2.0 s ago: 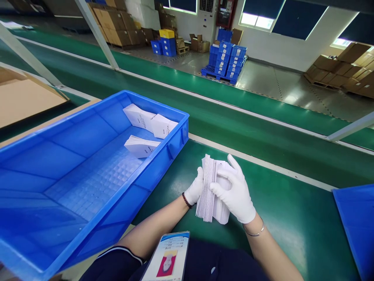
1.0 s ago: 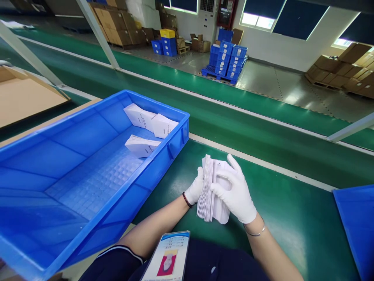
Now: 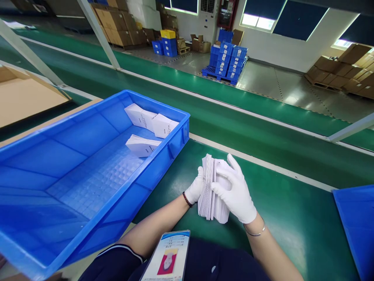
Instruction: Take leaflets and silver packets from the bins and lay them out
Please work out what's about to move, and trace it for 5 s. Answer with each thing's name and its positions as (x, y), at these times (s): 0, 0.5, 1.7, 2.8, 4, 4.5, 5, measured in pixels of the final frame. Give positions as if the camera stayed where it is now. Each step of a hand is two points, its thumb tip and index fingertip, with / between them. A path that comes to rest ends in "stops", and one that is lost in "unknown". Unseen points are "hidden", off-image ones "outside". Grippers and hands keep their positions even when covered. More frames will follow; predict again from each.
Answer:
right hand: (212, 183)/(213, 169) (208, 187)/(215, 176) (218, 182)/(214, 177) (219, 184)/(213, 176) (208, 190)/(213, 180) (213, 189)/(213, 177) (207, 191)/(214, 179)

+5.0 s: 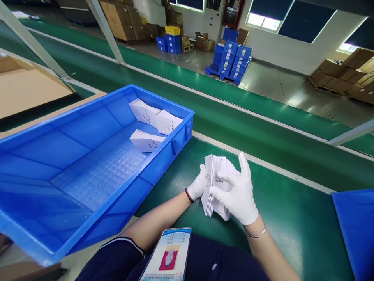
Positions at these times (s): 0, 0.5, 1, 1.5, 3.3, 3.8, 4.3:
stack of white leaflets: (217, 187) (217, 187) (216, 188) (217, 181) (209, 167) stops
left hand: (204, 162)/(225, 164) (206, 161)/(225, 164) (206, 161)/(224, 165) (219, 174)/(223, 166) unknown
right hand: (210, 188)/(217, 176) (214, 186)/(215, 178) (222, 184)/(215, 169) (233, 172)/(248, 158) outside outside outside

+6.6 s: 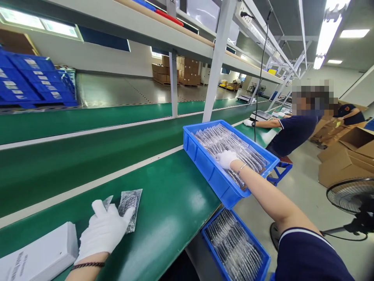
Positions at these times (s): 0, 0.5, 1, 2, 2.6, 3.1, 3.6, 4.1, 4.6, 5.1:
pair of silver packets: (124, 208) (125, 206) (124, 213) (110, 219) (107, 220) (105, 217) (107, 218) (107, 213) (89, 221) (88, 219)
bunch of silver packets: hidden hidden hidden hidden (216, 151) (222, 152) (222, 150) (156, 175) (117, 208) (126, 208)
left hand: (130, 204)/(116, 211) (140, 214)/(124, 209) (131, 219)/(121, 216) (110, 244)/(105, 219) (110, 240)/(116, 227) (117, 239)/(120, 227) (114, 233)/(117, 224) (119, 237)/(119, 224) (104, 242)/(99, 242) (167, 187)/(168, 191)

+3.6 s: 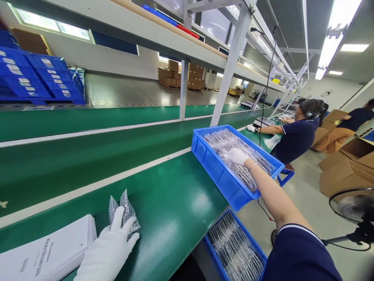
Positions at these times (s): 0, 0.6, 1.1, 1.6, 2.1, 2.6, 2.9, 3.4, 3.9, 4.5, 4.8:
pair of silver packets: (123, 213) (124, 208) (110, 215) (109, 213) (109, 213) (109, 213) (109, 213) (109, 213) (109, 213) (109, 213) (110, 216)
bunch of silver packets: (231, 154) (172, 174) (139, 203) (145, 204) (145, 199) (146, 199) (145, 202) (143, 203) (147, 198) (152, 191) (147, 196)
bunch of silver packets: hidden (230, 152) (230, 152) (230, 152) (236, 149) (235, 150) (240, 141) (184, 166) (188, 171) (191, 174) (192, 173)
left hand: (131, 228)/(132, 220) (136, 232)/(135, 220) (125, 235)/(119, 235) (181, 186)/(180, 190) (181, 187)/(175, 194) (182, 186)/(179, 192) (180, 187)/(174, 195) (177, 188)/(171, 195) (178, 177)/(176, 170) (185, 165)/(183, 158) (110, 231)/(102, 215)
right hand: (223, 157)/(226, 158) (179, 182)/(185, 185) unknown

